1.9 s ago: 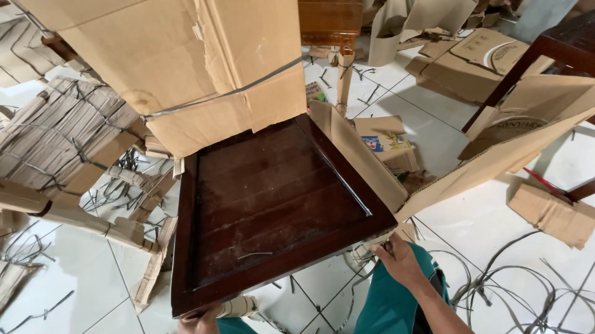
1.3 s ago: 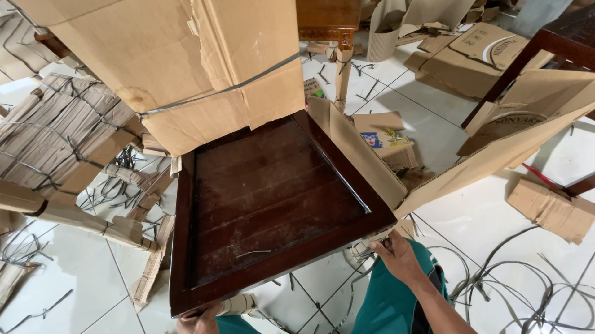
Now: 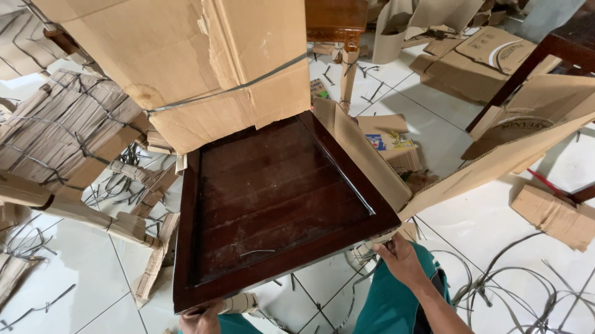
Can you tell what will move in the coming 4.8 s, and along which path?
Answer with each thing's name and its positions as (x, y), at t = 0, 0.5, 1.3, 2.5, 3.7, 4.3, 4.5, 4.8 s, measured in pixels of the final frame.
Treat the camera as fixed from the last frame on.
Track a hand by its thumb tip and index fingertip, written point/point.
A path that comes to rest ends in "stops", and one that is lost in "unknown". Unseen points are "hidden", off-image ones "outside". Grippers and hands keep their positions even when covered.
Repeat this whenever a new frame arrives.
left hand: (224, 303)/(211, 294) (222, 302)/(213, 293) (224, 308)/(211, 312) (226, 324)/(205, 309) outside outside unknown
right hand: (375, 247)/(377, 226) (376, 247)/(377, 227) (377, 248)/(382, 248) (388, 243)/(386, 246) (391, 231)/(395, 244) unknown

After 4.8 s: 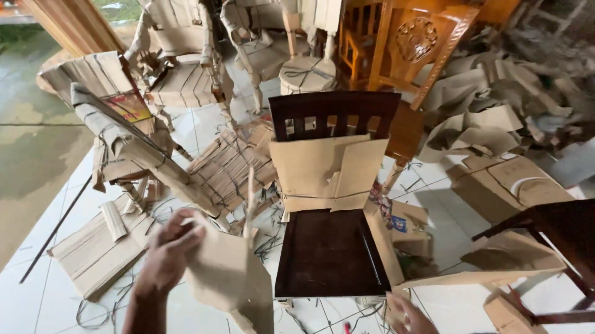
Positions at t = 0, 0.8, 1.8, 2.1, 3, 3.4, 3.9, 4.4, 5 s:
long creased cardboard sheet: (231, 274) (320, 236) (397, 100) (390, 141) (373, 51) (357, 83) stops
left hand: (203, 231)/(202, 224) (240, 210)/(231, 208) (310, 156)/(307, 188) (321, 188)/(330, 212) (281, 77)/(273, 60) (286, 73)/(285, 58) (298, 75)/(300, 65) (294, 75)/(295, 57) (297, 85)/(298, 78)
right hand: (385, 301)/(386, 279) (396, 230)/(394, 216) (442, 124)/(440, 110) (448, 124)/(447, 102) (450, 101)/(455, 102) (429, 96)/(431, 94) (424, 114)/(428, 108) (426, 108)/(426, 106) (386, 104)/(392, 81)

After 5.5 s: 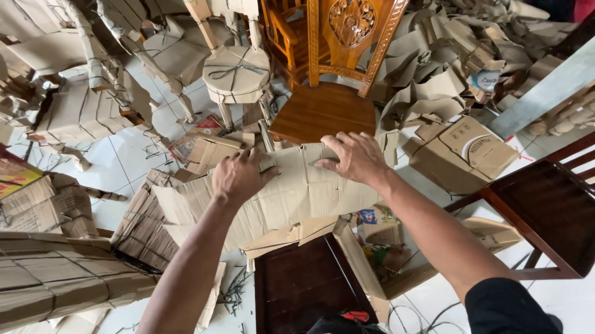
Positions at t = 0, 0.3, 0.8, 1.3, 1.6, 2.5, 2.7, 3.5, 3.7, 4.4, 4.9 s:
long creased cardboard sheet: (288, 190) (289, 189) (282, 188) (284, 188) (287, 188) (299, 172) (293, 174) (315, 188) (312, 188) (282, 190) (287, 183)
left hand: (284, 171)/(260, 154) (284, 171)/(256, 160) (270, 177)/(252, 157) (204, 193)/(183, 193) (200, 187)/(209, 194) (186, 202)/(198, 212) (160, 182)/(189, 173) (243, 253)/(257, 268) (270, 268)/(288, 273) (167, 220)/(175, 206) (177, 155)/(180, 137)
right hand: (318, 164)/(324, 143) (313, 172)/(318, 146) (299, 173)/(293, 148) (298, 170)/(294, 147) (290, 168)/(296, 149) (387, 132)/(401, 133) (387, 135)/(400, 128) (386, 133)/(390, 127) (387, 135)/(392, 134) (380, 135)/(383, 133) (379, 137)/(385, 138)

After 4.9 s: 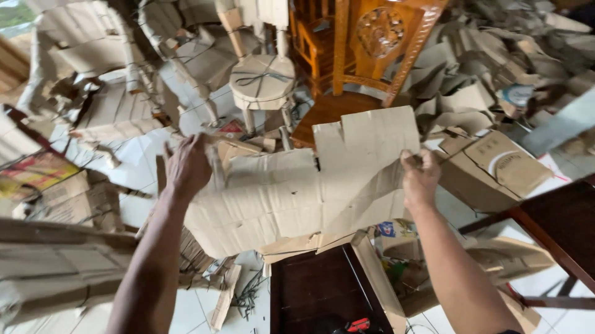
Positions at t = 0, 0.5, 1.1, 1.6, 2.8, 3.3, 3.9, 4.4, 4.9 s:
long creased cardboard sheet: (307, 190) (305, 198) (305, 202) (304, 201) (276, 208) (286, 207) (302, 196) (288, 225) (288, 225)
left hand: (204, 158)/(208, 140) (312, 187)/(305, 154) (319, 189)/(323, 145) (324, 182)/(318, 158) (325, 187)/(322, 156) (324, 189)/(321, 158) (352, 201)/(329, 157) outside outside
right hand: (402, 149)/(408, 151) (389, 161)/(405, 138) (360, 184)/(370, 165) (390, 161)/(403, 142) (376, 164)/(369, 164) (382, 175)/(385, 162) outside outside outside

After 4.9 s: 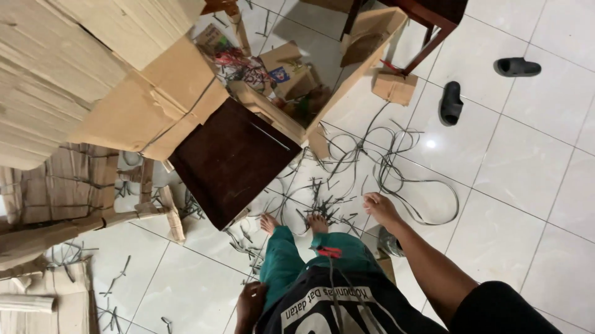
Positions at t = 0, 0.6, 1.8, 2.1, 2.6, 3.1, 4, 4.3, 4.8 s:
long black plastic strap: (321, 181) (321, 181) (321, 181) (306, 183) (309, 182) (354, 164) outside outside outside
red utility knife: hidden (363, 280) (271, 221) (275, 209) (274, 218) (281, 258) hidden hidden hidden
left hand: (264, 283)/(260, 284) (361, 286)/(374, 273) (279, 233)/(281, 229) (283, 218)/(283, 214) (281, 226)/(283, 225) (287, 271)/(294, 256) (172, 252)/(181, 250) (108, 251)/(118, 261) (236, 295)/(176, 255)
right hand: (366, 198)/(364, 198) (380, 258)/(375, 260) (333, 201)/(334, 202) (322, 190)/(319, 179) (322, 188)/(324, 192) (385, 163)/(377, 150) (407, 199)/(397, 194) (486, 220)/(480, 196) (340, 304)/(331, 291)

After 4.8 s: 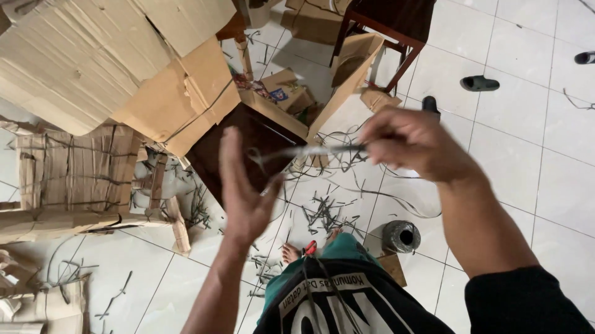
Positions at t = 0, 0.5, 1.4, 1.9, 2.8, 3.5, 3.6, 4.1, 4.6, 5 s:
long black plastic strap: (321, 149) (295, 152) (280, 165) (278, 168) (254, 157) (255, 155) (275, 162) (266, 162) (255, 145) (242, 162)
left hand: (281, 177)/(231, 139) (147, 227)/(160, 225) (229, 203)/(225, 195) (232, 220)/(236, 224) (229, 185)/(222, 174) (226, 180)/(217, 165) (263, 162)/(269, 165) (171, 239)/(173, 243) (229, 173)/(239, 179) (88, 214)/(102, 220)
right hand: (374, 149)/(366, 141) (408, 113)/(392, 90) (322, 136)/(312, 133) (314, 128)/(303, 120) (288, 138)/(276, 133) (292, 138)/(278, 134) (276, 149)/(265, 145) (316, 106)/(305, 101) (292, 136)/(279, 129) (346, 121)/(347, 131)

